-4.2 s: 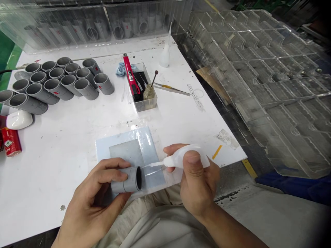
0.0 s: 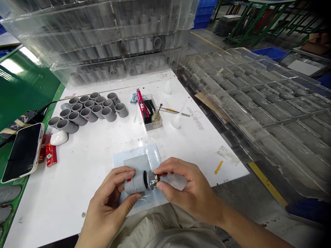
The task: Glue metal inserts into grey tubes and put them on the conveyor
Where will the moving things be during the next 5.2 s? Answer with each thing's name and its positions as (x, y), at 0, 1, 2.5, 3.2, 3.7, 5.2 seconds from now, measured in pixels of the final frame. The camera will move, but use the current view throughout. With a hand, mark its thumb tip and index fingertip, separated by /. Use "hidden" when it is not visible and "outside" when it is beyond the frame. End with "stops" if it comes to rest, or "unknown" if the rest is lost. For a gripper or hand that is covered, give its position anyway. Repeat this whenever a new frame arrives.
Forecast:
grey tube with red sticker: (136, 182) (136, 183) (131, 177) (131, 179) (132, 177) (132, 183)
round metal insert: (152, 180) (149, 181) (134, 175) (136, 176) (135, 175) (136, 179)
thin metal applicator rod: (159, 110) (159, 110) (159, 110) (158, 110) (146, 157) (158, 105)
left hand: (136, 188)/(134, 176) (136, 190)/(135, 178) (137, 178)/(124, 161) (137, 179)/(124, 158) (137, 180)/(122, 155) (139, 186)/(125, 161)
right hand: (158, 184)/(153, 176) (157, 186)/(150, 177) (177, 123)/(181, 119) (160, 108)/(160, 109) (160, 144)/(154, 144) (163, 98)/(162, 99)

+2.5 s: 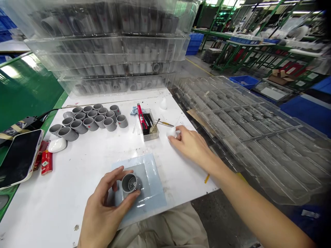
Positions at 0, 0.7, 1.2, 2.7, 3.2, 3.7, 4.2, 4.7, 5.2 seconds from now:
grey tube with red sticker: (129, 185) (130, 187) (131, 185) (131, 190) (134, 194) (136, 194) (135, 193) (126, 189) (117, 199)
round metal insert: (132, 183) (134, 184) (134, 183) (135, 187) (138, 192) (139, 192) (139, 191) (128, 187) (127, 191)
thin metal applicator rod: (157, 123) (156, 123) (148, 163) (156, 120) (146, 184) (145, 184) (167, 161) (158, 118) (155, 125)
left hand: (135, 185)/(123, 169) (135, 187)/(124, 166) (135, 188)/(122, 163) (137, 194)/(126, 168) (138, 198)/(131, 172) (139, 198)/(132, 171) (138, 198)/(131, 172) (130, 193)/(117, 165) (116, 207)/(115, 177)
right hand: (172, 136)/(175, 132) (158, 122)/(158, 122) (161, 152)/(156, 152) (161, 115)/(161, 115) (155, 180)/(151, 181) (147, 185)/(144, 187) (180, 144)/(176, 146) (162, 113)/(162, 115) (151, 166)/(150, 162)

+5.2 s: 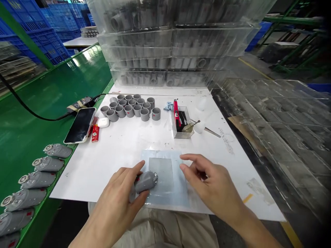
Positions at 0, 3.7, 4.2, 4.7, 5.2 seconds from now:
white glue bottle: (200, 127) (200, 127) (200, 127) (209, 127) (226, 156)
grey tube with red sticker: (112, 115) (112, 115) (113, 119) (153, 175) (149, 173)
left hand: (143, 188)/(146, 162) (127, 134)/(125, 128) (123, 124)/(119, 125) (152, 177)/(144, 155) (154, 179)/(149, 167)

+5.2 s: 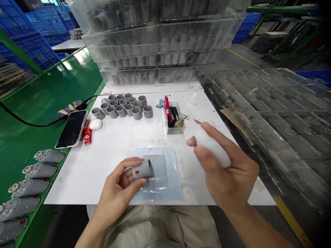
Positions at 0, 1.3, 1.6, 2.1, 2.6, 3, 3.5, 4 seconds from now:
white glue bottle: (209, 147) hidden (201, 189) (200, 188) (201, 189) (201, 186) (202, 188) (206, 179)
grey tube with red sticker: (142, 170) (152, 178) stops
left hand: (146, 176)/(141, 164) (148, 179)/(150, 170) (148, 180)/(151, 170) (148, 179)/(150, 170) (148, 179)/(150, 170) (148, 180)/(151, 171) (145, 181)/(152, 169) (147, 188)/(154, 171)

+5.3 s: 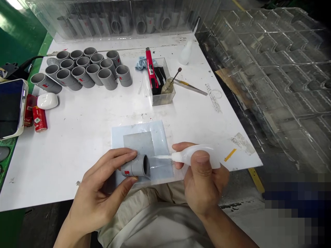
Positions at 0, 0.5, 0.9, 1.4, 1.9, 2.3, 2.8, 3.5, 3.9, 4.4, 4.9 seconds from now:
left hand: (130, 174)/(138, 155) (129, 175)/(137, 156) (130, 173)/(136, 155) (131, 174)/(135, 155) (129, 174)/(136, 166) (128, 173)/(136, 167) (127, 173)/(135, 171) (131, 176)/(135, 161) stops
right hand: (198, 150)/(176, 151) (196, 149)/(174, 150) (195, 148)/(174, 152) (209, 148)/(184, 156) (202, 148)/(179, 150) (198, 147)/(176, 150) (197, 150)/(176, 155) (207, 144)/(179, 148) (204, 144)/(177, 149) (201, 147)/(178, 151) (205, 147)/(183, 156)

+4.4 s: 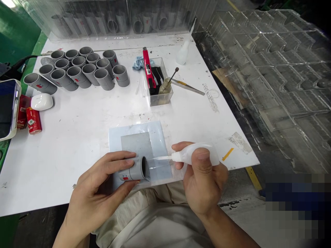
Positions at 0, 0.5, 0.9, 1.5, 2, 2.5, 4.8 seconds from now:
white glue bottle: (197, 154) (200, 155) (204, 154) (192, 156) (191, 154) (192, 152) (185, 89)
grey tube with red sticker: (132, 169) (131, 169) (127, 164) (128, 167) (129, 167) (129, 167) hidden
left hand: (130, 178)/(133, 164) (130, 178)/(131, 164) (123, 174)/(126, 168) (124, 174)/(125, 182) (123, 173)/(126, 181) (126, 175)/(126, 179) unknown
right hand: (199, 147)/(176, 151) (203, 147)/(181, 156) (211, 146)/(185, 153) (192, 150)/(171, 158) (190, 146)/(171, 152) (193, 145)/(170, 148) outside

